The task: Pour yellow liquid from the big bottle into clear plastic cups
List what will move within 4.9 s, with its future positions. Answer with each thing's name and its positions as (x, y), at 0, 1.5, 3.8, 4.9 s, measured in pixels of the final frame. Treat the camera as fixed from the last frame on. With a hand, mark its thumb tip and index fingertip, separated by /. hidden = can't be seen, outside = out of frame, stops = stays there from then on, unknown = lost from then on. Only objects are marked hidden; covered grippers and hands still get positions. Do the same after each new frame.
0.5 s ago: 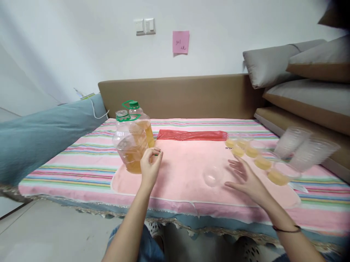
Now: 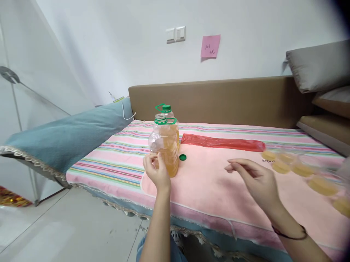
big uncapped bottle of yellow liquid: (165, 148) (203, 155) outside outside
left hand: (159, 154)/(159, 158) (174, 152)/(183, 147) outside (325, 257)/outside
right hand: (233, 164)/(229, 163) (204, 166)/(230, 131) outside outside

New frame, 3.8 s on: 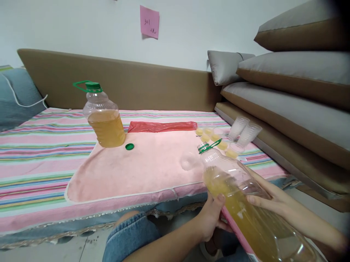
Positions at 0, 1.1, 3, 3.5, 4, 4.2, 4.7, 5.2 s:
big uncapped bottle of yellow liquid: (249, 211) (251, 209) (248, 204) stops
left hand: (217, 194)/(228, 191) (216, 191)/(233, 190) (213, 191)/(237, 192) (215, 191)/(239, 191) (215, 189)/(240, 192) (215, 189)/(240, 191) stops
right hand: (244, 193)/(237, 163) (240, 188)/(232, 162) (234, 184)/(228, 163) (234, 184)/(227, 164) (234, 182)/(231, 163) stops

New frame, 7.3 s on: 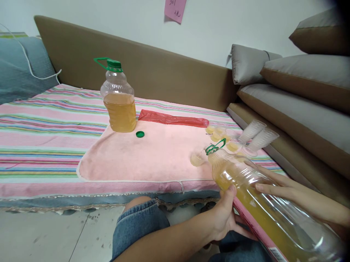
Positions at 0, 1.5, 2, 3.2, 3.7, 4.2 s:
big uncapped bottle of yellow liquid: (266, 203) (265, 203) (265, 203) (264, 202) (263, 202) (258, 201)
left hand: (230, 185)/(247, 189) (230, 185)/(246, 189) (231, 185)/(251, 190) (229, 182)/(244, 186) (228, 182)/(243, 186) (229, 180)/(239, 183)

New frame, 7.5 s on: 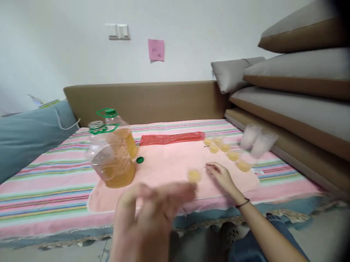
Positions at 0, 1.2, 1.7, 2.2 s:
clear plastic cup: (194, 175) (211, 162) (222, 151) (224, 150)
left hand: (155, 210)/(159, 199) (218, 164)/(204, 150) (227, 155)/(215, 144) (228, 154)/(216, 144)
right hand: (209, 167)/(207, 166) (223, 164)/(219, 160) (231, 173)/(226, 169) (229, 174)/(226, 169)

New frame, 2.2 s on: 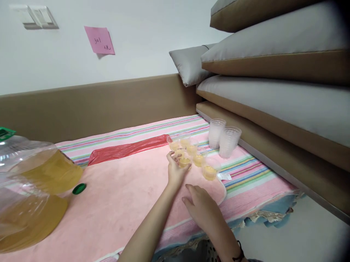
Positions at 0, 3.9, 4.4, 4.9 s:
clear plastic cup: hidden (232, 131) (232, 130) (233, 120)
left hand: (189, 164)/(175, 153) (238, 132)/(225, 115) (238, 132)/(225, 116) (241, 118)/(223, 105)

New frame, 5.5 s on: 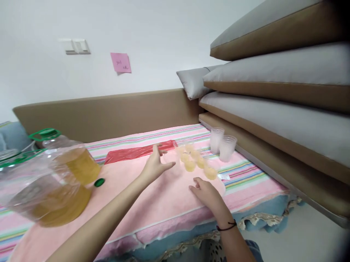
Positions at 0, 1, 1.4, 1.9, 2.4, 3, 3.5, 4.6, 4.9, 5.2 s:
big uncapped bottle of yellow liquid: (48, 191) (48, 191) (48, 191) (48, 191) (48, 191) (45, 203) (33, 204) outside outside outside
clear plastic cup: (167, 156) (153, 198) (154, 200) (153, 203) stops
left hand: (174, 163)/(163, 146) (148, 209)/(144, 185) (142, 201)/(141, 182) (39, 214)/(70, 206) outside outside outside outside/(153, 234) outside/(176, 252) outside/(178, 251)
right hand: (191, 186)/(191, 180) (161, 200)/(159, 193) (162, 201)/(162, 192) (159, 203)/(154, 197) (80, 221)/(83, 199) (28, 223)/(66, 177) (20, 223)/(68, 174) outside/(185, 219) outside/(204, 222) outside/(196, 219)

